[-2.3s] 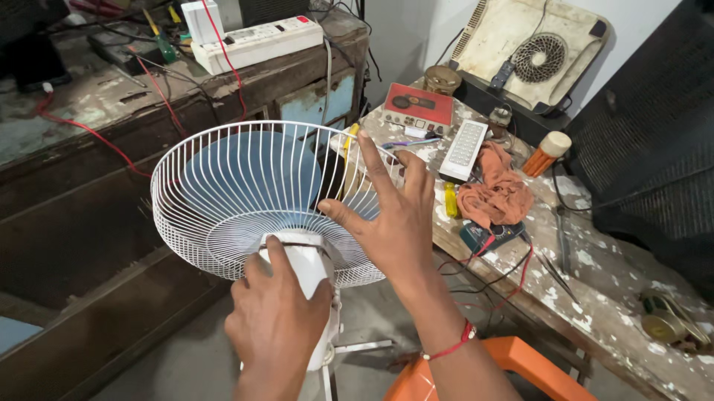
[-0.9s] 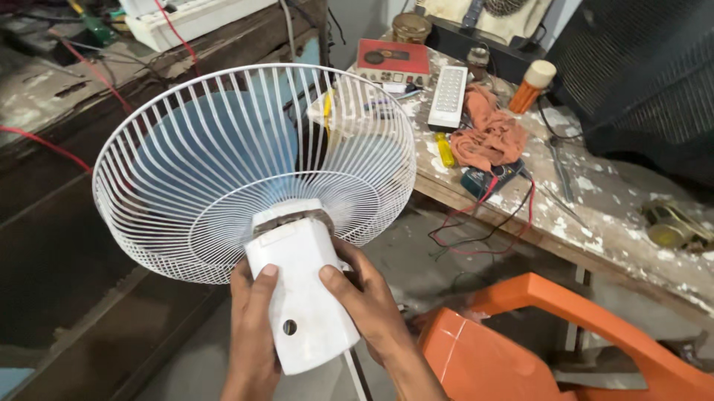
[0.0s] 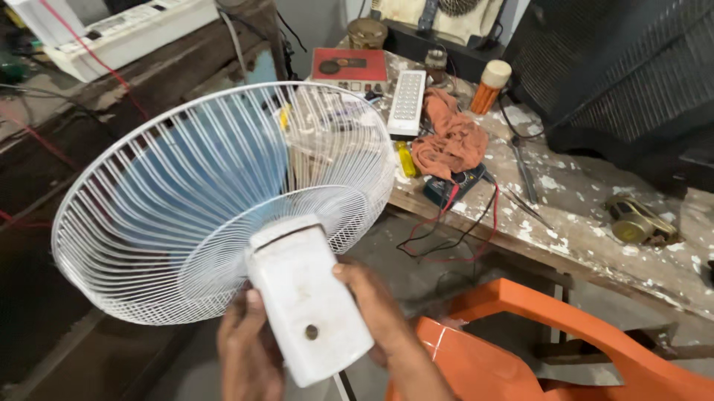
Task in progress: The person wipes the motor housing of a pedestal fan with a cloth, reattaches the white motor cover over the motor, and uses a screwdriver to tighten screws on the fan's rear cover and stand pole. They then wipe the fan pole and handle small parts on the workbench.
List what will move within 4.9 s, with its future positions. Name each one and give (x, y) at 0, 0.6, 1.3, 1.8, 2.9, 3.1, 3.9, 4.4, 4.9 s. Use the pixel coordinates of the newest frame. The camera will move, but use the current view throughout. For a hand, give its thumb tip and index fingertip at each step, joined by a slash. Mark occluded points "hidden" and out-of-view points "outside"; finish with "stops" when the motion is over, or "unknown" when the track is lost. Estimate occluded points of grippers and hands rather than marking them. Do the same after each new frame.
white pedestal fan with blue blades: (251, 217) (289, 214) (315, 202) (310, 196) (280, 180) (279, 175) (204, 193) (145, 217) (135, 218)
white plastic motor cover: (310, 306) (339, 296) (357, 288) (362, 281) (336, 251) (333, 245) (275, 259) (220, 281) (221, 278)
left hand: (255, 290)/(264, 280) (298, 281)/(298, 265) (312, 267)/(316, 257) (314, 259)/(316, 252) (286, 214)/(309, 225) (280, 212)/(296, 230) (219, 235)/(205, 232) (165, 251)/(158, 258) (158, 248)/(153, 259)
right hand: (343, 271)/(324, 277) (284, 288)/(333, 234) (320, 271)/(372, 233) (319, 263)/(371, 220) (291, 213)/(345, 196) (289, 210)/(344, 202) (289, 212)/(283, 206) (229, 230)/(227, 215) (225, 218)/(222, 219)

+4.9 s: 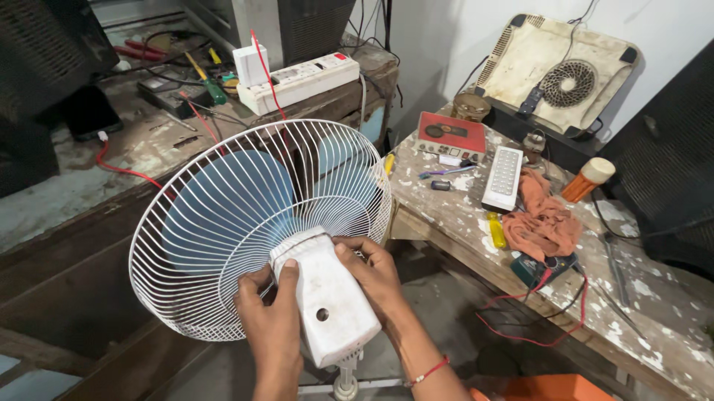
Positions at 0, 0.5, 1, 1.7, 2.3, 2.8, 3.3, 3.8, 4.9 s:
white pedestal fan with blue blades: (273, 232) (268, 232) (278, 243) (304, 253) (307, 268) (314, 270) (292, 273) (287, 265) (284, 256)
white plastic motor cover: (326, 301) (327, 301) (339, 314) (353, 328) (378, 324) (391, 326) (365, 326) (352, 318) (329, 296)
left hand: (290, 263)/(276, 269) (284, 267)/(266, 251) (351, 273)/(287, 248) (328, 304)/(286, 291) (336, 322)/(320, 311) (355, 323)/(317, 305) (347, 315)/(293, 304) (342, 297)/(274, 292) (283, 241)/(198, 165)
right hand: (340, 249)/(332, 247) (336, 259)/(323, 231) (341, 274)/(331, 249) (368, 278)/(363, 259) (376, 287)/(364, 259) (390, 288)/(371, 259) (356, 290)/(354, 265) (365, 268)/(354, 272) (326, 351)/(360, 267)

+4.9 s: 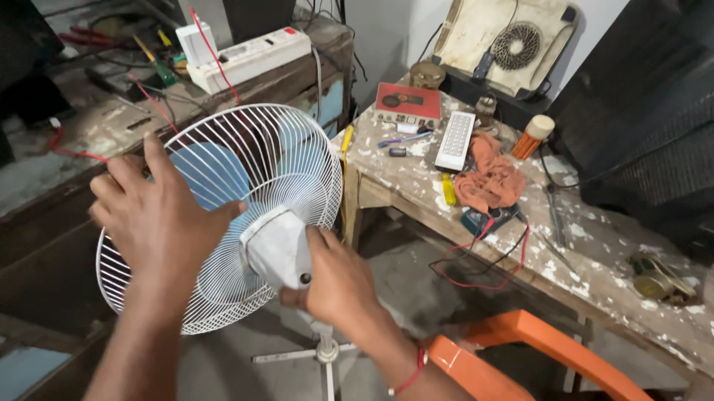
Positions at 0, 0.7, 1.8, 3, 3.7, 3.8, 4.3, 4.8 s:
white pedestal fan with blue blades: (236, 221) (236, 219) (228, 224) (235, 232) (265, 237) (266, 237) (272, 233) (293, 215)
white plastic motor cover: (283, 254) (285, 252) (294, 256) (294, 255) (321, 263) (325, 265) (320, 269) (306, 284)
left hand: (236, 207)/(143, 140) (233, 217)/(162, 155) (217, 222)/(151, 162) (197, 224)/(147, 177) (229, 231)/(204, 203) (232, 233)/(203, 200) (230, 228)/(197, 179) (245, 186)/(224, 148)
right hand: (283, 301)/(312, 227) (276, 286)/(310, 228) (265, 272)/(270, 223) (267, 273)/(299, 225) (303, 303)/(337, 239) (308, 300)/(342, 236) (293, 309)/(339, 250) (349, 220)/(379, 180)

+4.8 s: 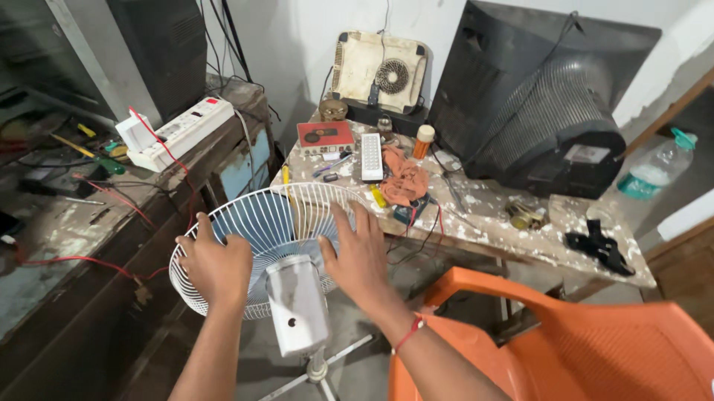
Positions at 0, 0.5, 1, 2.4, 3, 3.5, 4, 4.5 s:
white pedestal fan with blue blades: (277, 251) (283, 243) (303, 229) (313, 231) (312, 236) (308, 240) (310, 236) (304, 230)
orange cloth: (403, 178) (403, 178) (403, 178) (399, 175) (399, 189) (377, 157) (299, 196) (293, 171)
left hand: (228, 241)/(198, 215) (252, 194)/(207, 204) (289, 177)/(268, 183) (305, 142)/(293, 147) (306, 150)/(293, 155) (259, 146)/(241, 164) (273, 163)/(280, 168) (258, 169)/(269, 175)
right hand: (321, 240)/(335, 206) (309, 215)/(314, 181) (346, 195)/(346, 200) (392, 181)/(406, 167) (418, 168)/(426, 174) (379, 150)/(373, 149) (280, 177)/(273, 185) (293, 167)/(304, 164)

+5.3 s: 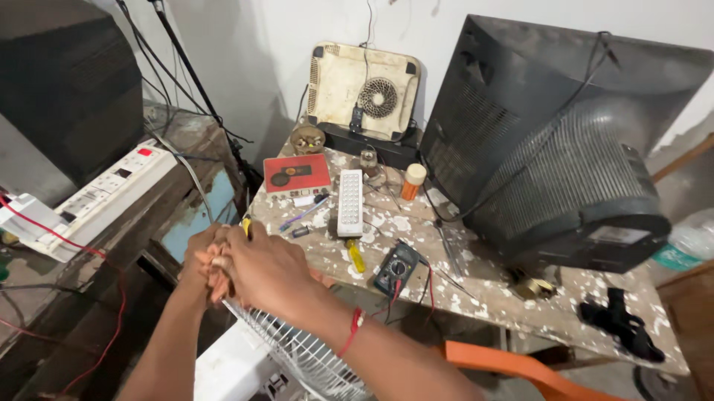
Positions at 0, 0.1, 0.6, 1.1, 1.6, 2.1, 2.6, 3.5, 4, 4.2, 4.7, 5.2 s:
white pedestal fan with blue blades: (288, 354) (289, 353) (251, 306) (265, 314) (270, 323) (281, 332) (280, 325) outside outside outside (190, 386) (185, 369)
orange cloth: (218, 271) (219, 261) (265, 318) (287, 289) (340, 319) (298, 296) (337, 299) outside (260, 358) (226, 354) (197, 331) (184, 310)
left hand: (231, 218)/(249, 233) (226, 221)/(242, 237) (224, 226)/(230, 236) (210, 224)/(214, 234) (211, 236)/(210, 232) (246, 244)/(208, 249) (215, 279)/(201, 283) (185, 320)/(165, 333) (169, 330)/(164, 284) (202, 304)/(211, 282) (139, 322)/(158, 285) (140, 294)/(154, 259)
right hand: (220, 271)/(238, 244) (229, 273)/(243, 238) (264, 325)/(269, 302) (277, 266)/(297, 265) (323, 287)/(337, 286) (284, 267)/(281, 276) (332, 269)/(317, 279) (251, 386)/(247, 348) (278, 312)/(256, 308) (220, 335)/(220, 293) (185, 315)/(197, 308) (201, 315)/(196, 336)

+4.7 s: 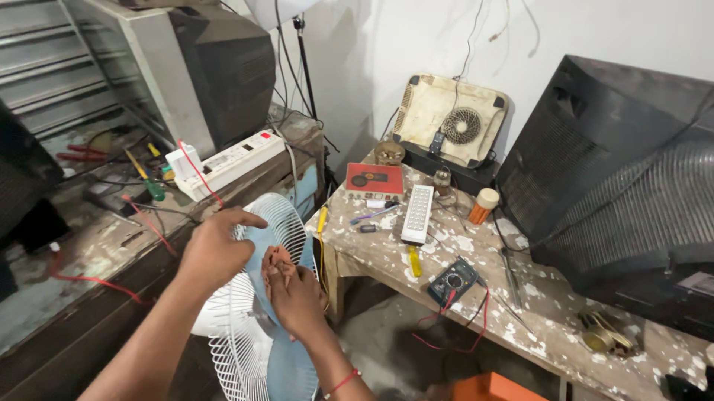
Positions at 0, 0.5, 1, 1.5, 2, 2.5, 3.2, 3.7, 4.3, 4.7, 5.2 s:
white pedestal fan with blue blades: (262, 312) (263, 292) (287, 296) (303, 285) (338, 323) (344, 344) (341, 275) (339, 280) (340, 281) (337, 289) (337, 289)
orange cloth: (279, 267) (270, 251) (312, 270) (340, 337) (371, 240) (382, 286) (501, 275) (499, 273) (481, 270) stops
screwdriver with translucent yellow handle: (414, 261) (414, 261) (414, 261) (414, 261) (414, 261) (414, 261) (414, 261) (414, 261) (423, 266) (407, 236) (384, 219)
left hand: (241, 247)/(259, 225) (248, 225)/(263, 204) (284, 223)/(297, 204) (295, 221)/(304, 203) (351, 253)/(340, 232) (356, 270)/(346, 243) (381, 224)/(363, 215) (374, 241)/(354, 237) (378, 241)/(362, 240) (373, 198)/(355, 200) (372, 192)/(373, 189)
right hand: (273, 253)/(280, 255) (281, 262)/(271, 281) (328, 276)/(315, 291) (335, 323)/(329, 328) (383, 234)/(380, 221) (394, 277)/(383, 271) (502, 268)/(506, 260) (442, 263)/(452, 261) (420, 271)/(427, 278) (426, 256)/(417, 260) (405, 238)/(388, 241)

